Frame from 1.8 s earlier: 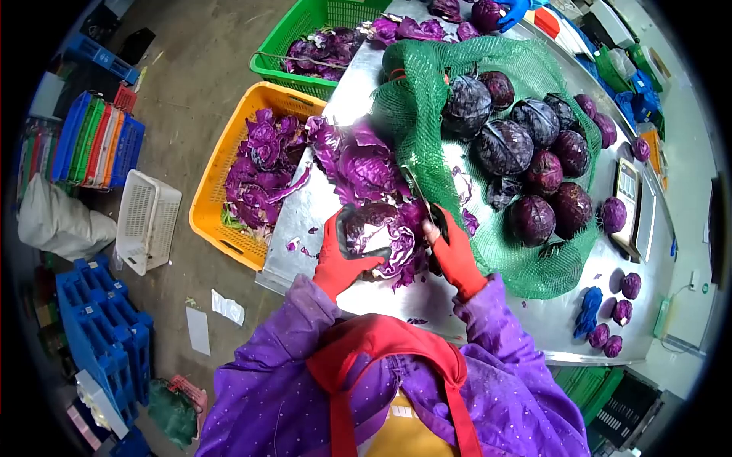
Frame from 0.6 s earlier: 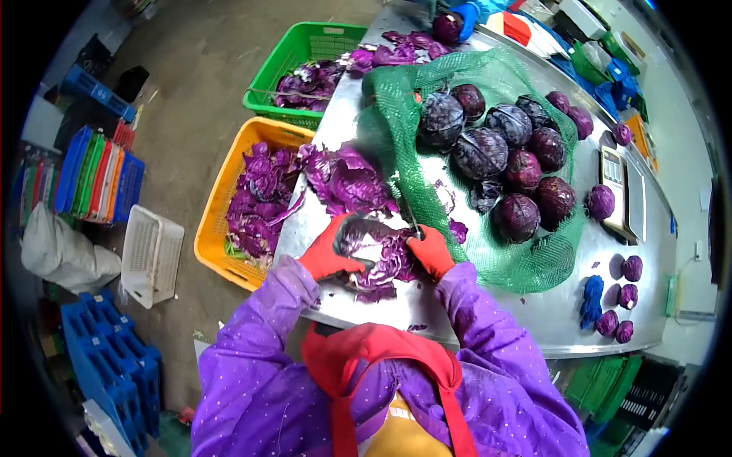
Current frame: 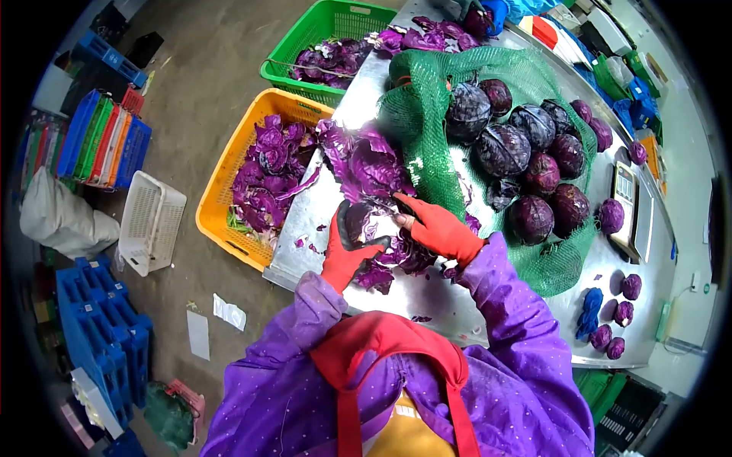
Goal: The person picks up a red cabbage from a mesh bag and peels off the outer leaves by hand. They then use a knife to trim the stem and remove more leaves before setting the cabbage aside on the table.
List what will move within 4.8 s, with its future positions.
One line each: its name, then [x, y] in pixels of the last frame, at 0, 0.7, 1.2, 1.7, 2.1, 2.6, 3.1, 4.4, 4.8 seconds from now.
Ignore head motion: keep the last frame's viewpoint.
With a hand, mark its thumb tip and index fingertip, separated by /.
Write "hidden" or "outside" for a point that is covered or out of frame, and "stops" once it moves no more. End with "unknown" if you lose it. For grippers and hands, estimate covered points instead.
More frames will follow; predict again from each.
red cabbage: [372, 227] [365, 230] [381, 228] [382, 226] [376, 236] [381, 227] [349, 240] [366, 240] [371, 248]
black-handled knife: [399, 205] [435, 235] [411, 216] [426, 190] [453, 228] [402, 205] [425, 201] [421, 191] [399, 205]
left hand: [382, 248]/[347, 202] [365, 247]/[328, 204] [390, 256]/[352, 199] [384, 258]/[357, 197] [388, 264]/[348, 210] [392, 252]/[365, 202] [345, 266]/[322, 215] [378, 266]/[340, 214] [385, 271]/[342, 221]
right hand: [400, 220]/[399, 195] [438, 244]/[435, 233] [408, 235]/[413, 205] [428, 198]/[429, 190] [446, 245]/[452, 226] [403, 220]/[404, 195] [415, 217]/[424, 196] [413, 207]/[410, 198] [393, 231]/[396, 202]

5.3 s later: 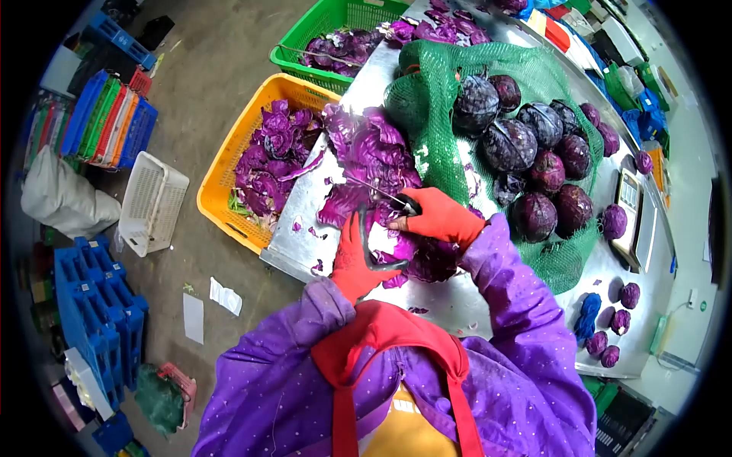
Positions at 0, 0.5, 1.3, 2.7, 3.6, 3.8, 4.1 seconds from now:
red cabbage: [387, 241] [397, 239] [403, 236] [429, 230] [404, 225] stops
black-handled knife: [398, 201] [417, 196] [447, 244] [455, 229] [446, 226] [428, 218] [430, 213]
left hand: [397, 267]/[359, 209] [402, 276]/[370, 210] [387, 275]/[387, 207] [435, 266]/[425, 203] [416, 254]/[387, 204] [424, 258]/[392, 206] [425, 261]/[396, 206]
right hand: [396, 224]/[398, 209] [417, 212]/[410, 199] [427, 258]/[439, 237] [457, 238]/[457, 232] [445, 238]/[458, 209] [425, 236]/[434, 208] [429, 232]/[439, 203]

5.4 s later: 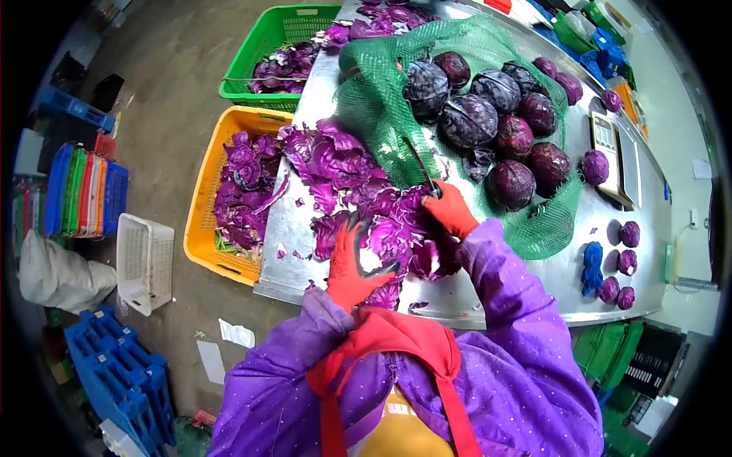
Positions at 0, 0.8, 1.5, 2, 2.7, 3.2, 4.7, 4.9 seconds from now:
red cabbage: [379, 246] [383, 242] [384, 241] [361, 246] [366, 241] [372, 246] [354, 266] [343, 271]
black-handled knife: [431, 184] [448, 235] [414, 234] [400, 201] [404, 240] [409, 242] [407, 234] [386, 251]
left hand: [391, 269]/[362, 221] [390, 268]/[367, 216] [390, 267]/[372, 214] [358, 271]/[338, 219] [363, 234]/[343, 201] [372, 230]/[364, 212] [335, 261]/[335, 234] [357, 291]/[337, 244]
right hand: [423, 199]/[422, 190] [435, 255]/[440, 234] [412, 246]/[416, 235] [399, 217]/[404, 216] [388, 267]/[410, 230] [393, 272]/[406, 236] [408, 267]/[399, 238] [390, 276]/[384, 248]

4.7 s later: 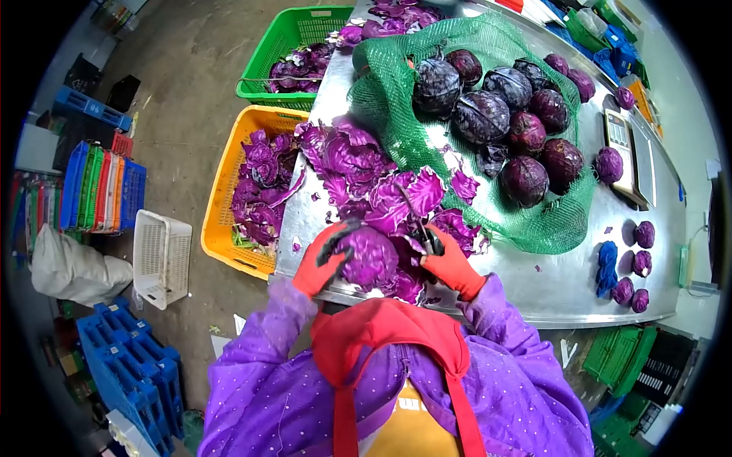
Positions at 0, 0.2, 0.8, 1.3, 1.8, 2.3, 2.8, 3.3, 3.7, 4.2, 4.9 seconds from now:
red cabbage: [367, 258] [356, 263] [371, 261] [359, 256] [349, 258] [352, 257] [346, 264] [346, 262] [350, 257] [349, 260] [352, 251]
black-handled knife: [420, 227] [399, 243] [407, 227] [400, 192] [412, 220] [385, 216] [372, 224] [365, 225] [353, 227] [378, 210] [379, 228]
large loose purple cabbage leaf: hidden hidden [404, 203] [394, 175] [431, 167] stops
left hand: [348, 253]/[349, 226] [369, 283]/[350, 236] [384, 287]/[369, 235] [371, 269]/[331, 223] [347, 266]/[326, 226] [352, 271]/[328, 223] [352, 281]/[318, 235] [358, 277]/[321, 232] [364, 278]/[326, 222] [360, 282]/[324, 223] [353, 256]/[325, 222]
right hand: [420, 260]/[411, 231] [403, 269]/[397, 241] [389, 247]/[410, 216] [392, 208]/[401, 190] [396, 239]/[407, 191] [372, 231]/[370, 218] [361, 244]/[362, 241] [365, 244]/[365, 237] [355, 247]/[354, 231] [373, 227]/[371, 218] [381, 256]/[378, 224]

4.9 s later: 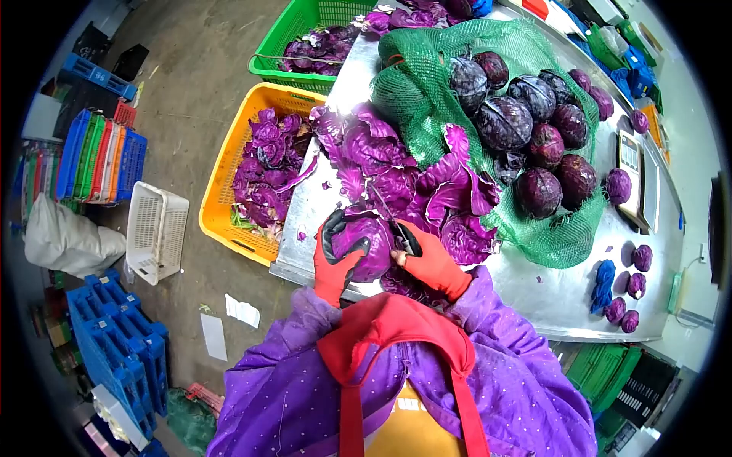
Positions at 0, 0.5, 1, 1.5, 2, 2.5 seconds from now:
red cabbage: [363, 247] [366, 246] [359, 259] [322, 249] [419, 238] [578, 290]
black-handled knife: [395, 226] [395, 229] [423, 211] [429, 203] [503, 267] [561, 315]
left hand: [364, 251]/[337, 213] [374, 253]/[340, 215] [365, 276]/[345, 233] [301, 241]/[313, 216] [390, 210]/[440, 210] [591, 257]/[586, 274]
right hand: [394, 256]/[393, 221] [398, 254]/[396, 221] [416, 228]/[417, 216] [424, 223]/[428, 205] [499, 287]/[502, 267] [555, 318]/[562, 306]

